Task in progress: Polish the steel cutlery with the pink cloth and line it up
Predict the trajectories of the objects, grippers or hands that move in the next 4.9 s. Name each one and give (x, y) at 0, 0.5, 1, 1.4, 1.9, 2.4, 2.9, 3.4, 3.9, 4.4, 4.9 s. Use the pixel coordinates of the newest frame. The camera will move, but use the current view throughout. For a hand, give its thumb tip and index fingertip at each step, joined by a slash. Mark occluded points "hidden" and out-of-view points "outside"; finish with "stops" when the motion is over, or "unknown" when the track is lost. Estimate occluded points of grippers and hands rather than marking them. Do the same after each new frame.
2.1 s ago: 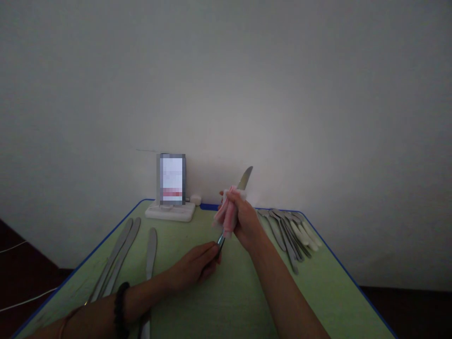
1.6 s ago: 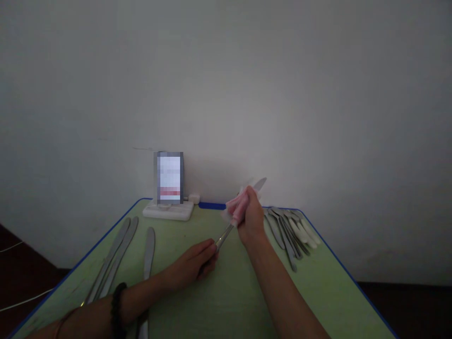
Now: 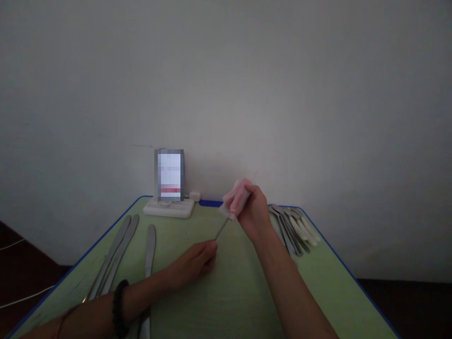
steel table knife: (230, 215) (227, 210) (233, 217) (227, 217) (234, 218) (226, 215) (233, 219) (229, 215) (219, 210) (236, 217) (219, 208)
pink cloth: (237, 198) (229, 200) (229, 202) (229, 204) (245, 197) (226, 205) (241, 199) (233, 204) (215, 213) (247, 195) (214, 211)
left hand: (218, 240)/(208, 264) (218, 241)/(209, 267) (219, 241)/(210, 266) (220, 244)/(211, 266) (219, 249)/(209, 269) (221, 243)/(211, 263) (220, 248)/(209, 269) (221, 246)/(211, 265) (219, 242)/(210, 263) (222, 252)/(211, 269) (220, 246)/(210, 266)
right hand: (248, 182)/(244, 189) (234, 181)/(227, 185) unknown

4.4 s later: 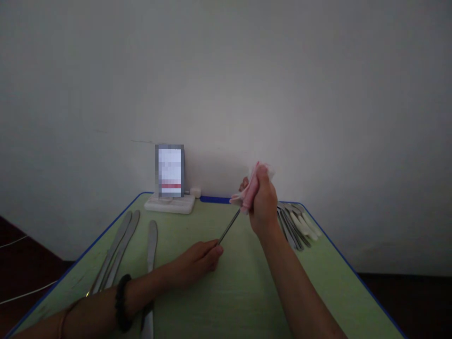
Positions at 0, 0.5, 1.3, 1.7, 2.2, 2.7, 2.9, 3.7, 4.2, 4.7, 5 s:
steel table knife: (239, 212) (221, 202) (245, 215) (235, 213) (238, 205) (241, 202) (232, 196) (245, 211) (232, 203) (237, 203) (238, 205)
pink cloth: (250, 188) (217, 206) (267, 186) (242, 193) (241, 194) (243, 192) (227, 199) (260, 187) (230, 202) (238, 193) (240, 190)
left hand: (225, 246)/(214, 263) (223, 240)/(213, 259) (223, 250)/(214, 263) (223, 248)/(214, 260) (223, 237)/(214, 258) (223, 239)/(216, 252) (222, 234)/(216, 248) (220, 241)/(221, 258) (222, 241)/(217, 258) stops
right hand: (260, 163)/(246, 178) (219, 182)/(212, 206) (279, 163)/(264, 175) (254, 173)/(241, 185) (248, 169)/(237, 183) (252, 168)/(240, 182) (236, 174)/(224, 194) (273, 159)/(261, 174) (233, 178)/(226, 192) (241, 168)/(235, 182) (248, 168)/(240, 176)

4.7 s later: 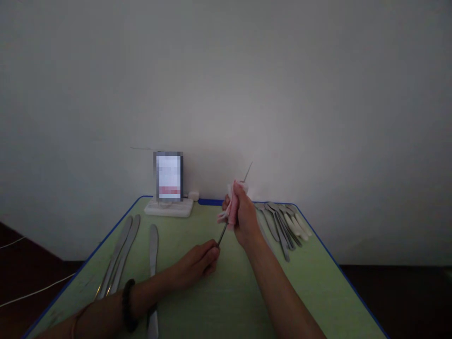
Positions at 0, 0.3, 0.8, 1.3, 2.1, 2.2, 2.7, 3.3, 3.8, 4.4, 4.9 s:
steel table knife: (232, 210) (233, 211) (221, 204) (238, 217) (240, 218) (239, 218) (232, 214) (227, 210) (239, 223) (231, 217) (231, 218)
pink cloth: (232, 203) (235, 200) (215, 210) (250, 194) (260, 195) (257, 196) (234, 206) (222, 213) (253, 198) (233, 204) (235, 197)
left hand: (219, 246)/(213, 262) (220, 247)/(214, 260) (215, 242)/(211, 250) (220, 254)/(210, 261) (219, 247)/(211, 264) (219, 247)/(211, 265) (216, 243)/(211, 262) (217, 242)/(212, 255) (220, 253)/(209, 266) (217, 244)/(210, 263) (218, 246)/(212, 262)
right hand: (235, 181)/(230, 192) (241, 180)/(235, 186) (220, 190)/(213, 198) (258, 174)/(251, 181) (268, 172)/(262, 179) (266, 173)/(259, 182) (241, 182)/(235, 191) (227, 189)/(223, 198) (263, 172)/(252, 186) (245, 183)/(234, 192) (240, 183)/(234, 185)

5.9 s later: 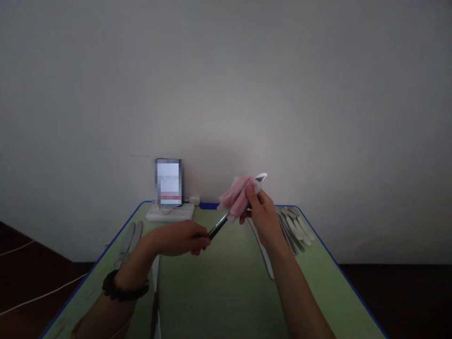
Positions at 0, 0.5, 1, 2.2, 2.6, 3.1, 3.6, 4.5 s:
pink cloth: (237, 196) (224, 214) (218, 217) (221, 214) (253, 196) (233, 203) (242, 199) (259, 197)
left hand: (210, 242)/(202, 252) (220, 252)/(210, 267) (219, 260)/(203, 275) (218, 241)/(211, 252) (208, 246)/(200, 254) (209, 247)/(201, 254) (207, 243)/(198, 252) (195, 250)/(190, 256)
right hand: (246, 184)/(242, 197) (228, 199)/(228, 203) (223, 205)/(223, 207) (227, 197)/(225, 213) (261, 180)/(254, 191) (243, 185)/(237, 198) (253, 184)/(245, 196) (269, 184)/(262, 190)

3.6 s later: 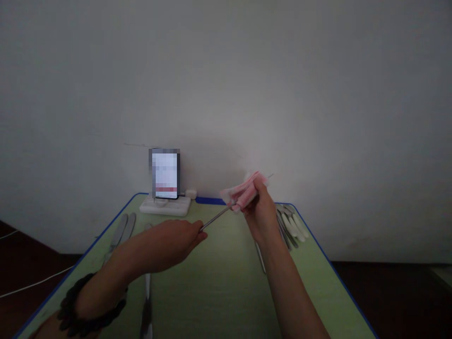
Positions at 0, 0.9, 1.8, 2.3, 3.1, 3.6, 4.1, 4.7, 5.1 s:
steel table knife: (231, 206) (229, 212) (227, 212) (227, 210) (228, 207) (240, 213) (225, 223) (225, 206) (234, 228)
pink cloth: (244, 191) (262, 189) (240, 194) (232, 196) (232, 197) (232, 207) (216, 226) (248, 227) (243, 233)
left hand: (206, 234)/(196, 243) (193, 241)/(187, 247) (194, 249)/(193, 249) unknown
right hand: (256, 176)/(247, 188) (273, 176)/(264, 182) (250, 177)/(243, 190) (241, 179)/(235, 192) (241, 180)/(232, 190) (228, 194)/(226, 205) (207, 220)/(209, 229) (239, 224)/(231, 226) (233, 236)/(233, 242)

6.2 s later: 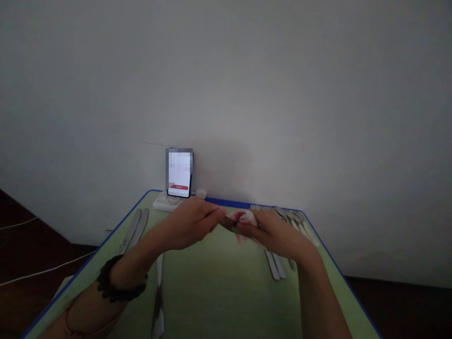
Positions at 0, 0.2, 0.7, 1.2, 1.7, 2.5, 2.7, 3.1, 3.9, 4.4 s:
steel table knife: (244, 229) (241, 224) (242, 220) (236, 213) (234, 200) (253, 213) (251, 212) (247, 213) (240, 217) (233, 204)
pink cloth: (244, 223) (241, 218) (240, 220) (232, 212) (257, 208) (247, 209) (245, 209) (242, 211) (234, 216) (251, 212)
left hand: (225, 210)/(209, 232) (225, 203)/(209, 228) (223, 198)/(211, 225) (220, 194)/(212, 223) (200, 180)/(193, 209) (208, 187)/(207, 181) (192, 183)/(187, 169) (187, 183)/(180, 160) (224, 202)/(215, 215) (205, 186)/(191, 199)
right hand: (236, 224)/(233, 229) (233, 218)/(225, 217) (232, 226)/(231, 220) (223, 219)/(225, 211) (248, 210)/(250, 209) (235, 211)/(240, 214) (233, 211)/(238, 215) (230, 214)/(236, 218) (230, 220)/(230, 218) (243, 216)/(245, 214)

